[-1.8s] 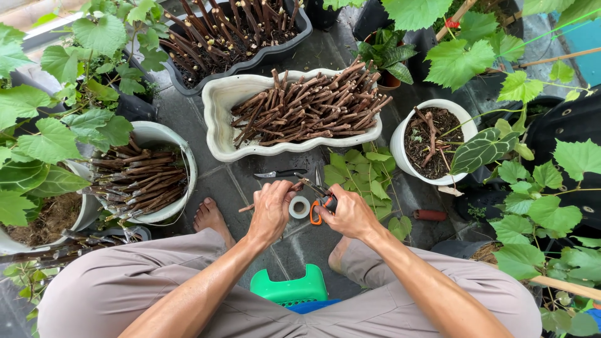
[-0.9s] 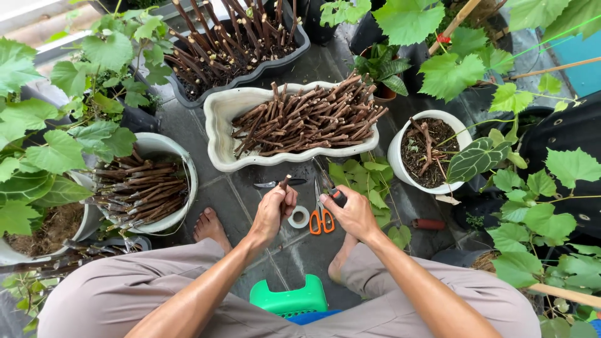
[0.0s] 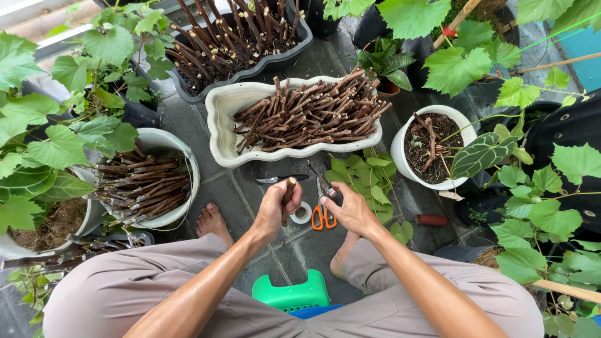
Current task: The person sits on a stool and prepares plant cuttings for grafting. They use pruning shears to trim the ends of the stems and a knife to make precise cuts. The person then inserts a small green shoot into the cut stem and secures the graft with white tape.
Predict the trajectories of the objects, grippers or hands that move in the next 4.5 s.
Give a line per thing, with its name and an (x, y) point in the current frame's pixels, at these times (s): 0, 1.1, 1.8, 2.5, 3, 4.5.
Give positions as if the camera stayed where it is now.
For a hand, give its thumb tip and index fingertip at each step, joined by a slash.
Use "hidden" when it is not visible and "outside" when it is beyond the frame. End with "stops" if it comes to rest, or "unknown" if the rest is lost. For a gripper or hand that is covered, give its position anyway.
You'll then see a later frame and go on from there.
brown woody stem cutting: (287, 195) (280, 168) (278, 163) (289, 168) stops
black pruning shears: (328, 189) (307, 217) stops
black-handled knife: (280, 178) hidden (325, 135) (306, 183) (303, 181) hidden
left hand: (288, 188)/(295, 204) (268, 144)/(287, 144) (258, 135)/(271, 130) (294, 178)/(299, 173) (297, 178)/(300, 170) (301, 176)/(303, 173)
right hand: (322, 200)/(330, 186) (295, 194)/(296, 185) (333, 153)/(330, 136) (322, 175)/(304, 160) (317, 181)/(297, 162) (308, 186)/(292, 161)

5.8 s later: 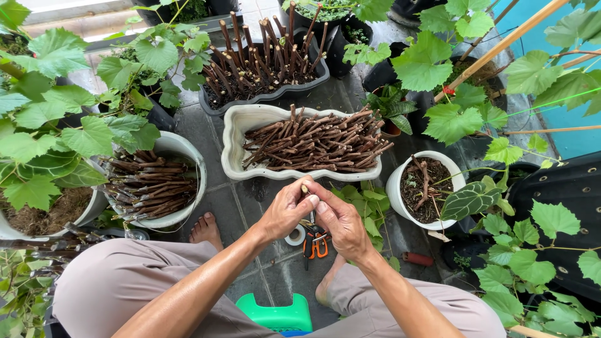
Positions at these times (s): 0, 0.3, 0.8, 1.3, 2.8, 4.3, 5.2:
left hand: (317, 198)/(317, 200) (316, 197)/(319, 195) (321, 199)/(314, 196) (320, 198)/(314, 195) (314, 192)/(314, 179) stops
right hand: (321, 207)/(308, 185) (324, 203)/(306, 180) (325, 204)/(306, 179) (324, 203)/(307, 178) (322, 198)/(308, 171) (322, 199)/(308, 177) (322, 198)/(308, 178)

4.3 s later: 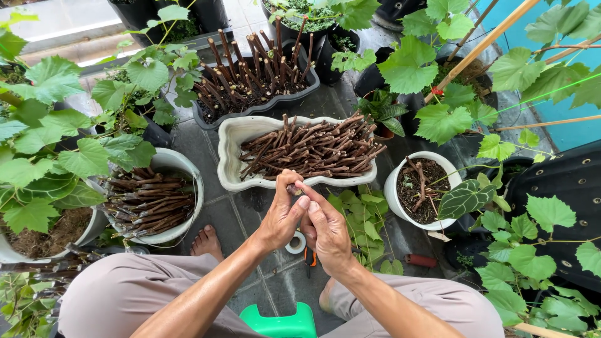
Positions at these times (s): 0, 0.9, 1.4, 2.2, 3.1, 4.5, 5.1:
brown woody stem cutting: (294, 191) (292, 190) (295, 187) (301, 213) (291, 202) (297, 186) (325, 191)
black-handled knife: hidden hidden (307, 191) (316, 188) (341, 185) hidden (277, 197)
orange-handled scissors: (311, 255) (311, 255) (311, 255) (311, 255) (311, 255) (311, 255) (317, 234)
left hand: (304, 198)/(302, 185) (301, 198)/(302, 185) (301, 203)/(305, 184) (303, 188)/(318, 184) (295, 181)/(301, 168) (306, 190)/(309, 182) (336, 193)/(323, 192)
right hand: (314, 205)/(299, 184) (313, 204)/(299, 184) (313, 203)/(303, 185) (320, 196)/(311, 170) (326, 184)/(318, 187) (301, 251)/(311, 228) (308, 253)/(316, 252)

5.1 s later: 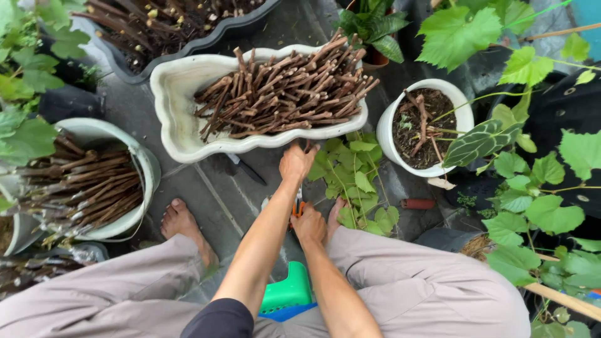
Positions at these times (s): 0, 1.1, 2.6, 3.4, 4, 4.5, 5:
brown woody stem cutting: (306, 146) (282, 168) (277, 197) (260, 199) (268, 196) (278, 197) (278, 203)
orange-handled scissors: (299, 205) (310, 245) (303, 233) (289, 253) (294, 244) (301, 242) (315, 228)
small green shoot: hidden (301, 174) (297, 194) (272, 181) (281, 181) (289, 180) (287, 176)
leafy green vine branch: (352, 177) (350, 186) (354, 199) (344, 190) (350, 193) (343, 194) (343, 194)
left hand: (319, 148)/(304, 147) (294, 171)/(300, 172) (291, 191)/(296, 190) (269, 182)/(267, 178) (277, 182)/(277, 178) (287, 182)/(287, 179) (284, 181)/(283, 178)
right hand: (295, 216)/(304, 213) (309, 239)/(300, 238) (294, 227)/(289, 231) (281, 249)/(274, 252) (285, 238)/(278, 244) (291, 235)/(285, 242) (303, 221)/(302, 224)

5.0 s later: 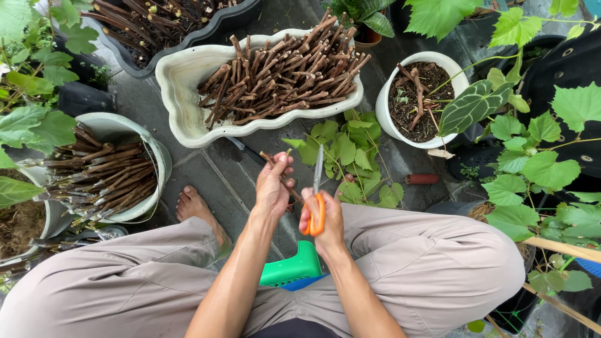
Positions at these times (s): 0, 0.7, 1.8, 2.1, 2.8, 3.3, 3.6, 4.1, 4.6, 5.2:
brown woody stem cutting: (282, 177) (175, 136) (231, 176) (235, 178) (259, 191) (260, 191) (259, 194) (262, 197) (265, 208) (262, 207)
black-handled knife: (246, 149) (246, 149) (308, 121) (311, 136) (321, 131) (281, 165) (276, 165) (274, 168) (295, 135) (306, 152)
orange-handled scissors: (316, 195) (301, 150) (288, 180) stops
small green shoot: (288, 152) (191, 97) (248, 140) (262, 151) (290, 161) (281, 152) (278, 154) (274, 159) (282, 181) (282, 179)
left hand: (285, 156)/(285, 154) (182, 103)/(185, 89) (249, 146)/(253, 125) (263, 152)/(260, 139) (284, 172)/(288, 163) (276, 167)/(279, 159) (275, 168)/(276, 165) (274, 174)/(271, 170) (275, 196)/(270, 193) (275, 185)/(279, 184)
right hand: (305, 191)/(304, 195) (283, 170)/(285, 165) (312, 129)/(298, 122) (290, 156)/(291, 156) (297, 146)/(296, 146) (282, 157)/(268, 123) (280, 166)/(269, 130) (278, 169)/(269, 139) (302, 138)/(302, 117) (283, 169)/(289, 173)

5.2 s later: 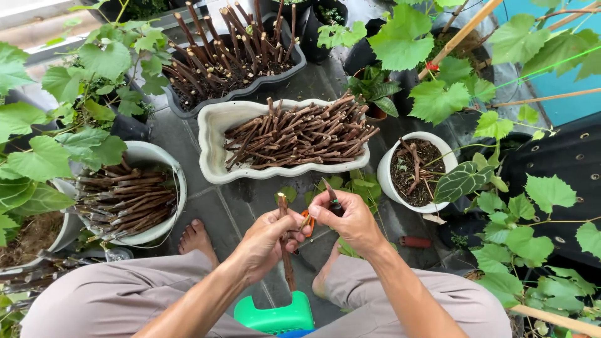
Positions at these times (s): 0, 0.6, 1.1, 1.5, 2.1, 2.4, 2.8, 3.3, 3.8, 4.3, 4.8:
brown woody stem cutting: (285, 241) (283, 237) (283, 233) (281, 240) (288, 241) (284, 238) (281, 235) (280, 229) stops
black-handled knife: (332, 198) (306, 210) (307, 209) (326, 182) (333, 199) (314, 203) (303, 208) (308, 198) (329, 184) (299, 205) (331, 180)
small green shoot: (307, 219) (300, 201) (300, 203) (301, 213) (309, 215) (302, 204) (298, 201) (298, 198) (294, 199) (293, 197) (299, 201)
left hand: (300, 223)/(303, 223) (297, 212)/(293, 212) (296, 216)/(294, 214) (294, 218)/(295, 217) (302, 217)/(304, 219) (300, 213)/(300, 213) (296, 212)/(295, 211) (295, 206)/(297, 206) (292, 209)/(293, 206) (292, 209)/(291, 206) (297, 213)/(293, 206)
right hand: (311, 209)/(314, 214) (311, 215)/(304, 195) (311, 213)/(303, 193) (333, 189)/(331, 177) (313, 208)/(315, 212) (321, 207)/(309, 191) (306, 211)/(306, 195) (309, 203)/(316, 180) (336, 187)/(325, 174) (304, 209)/(302, 194) (324, 193)/(314, 189)

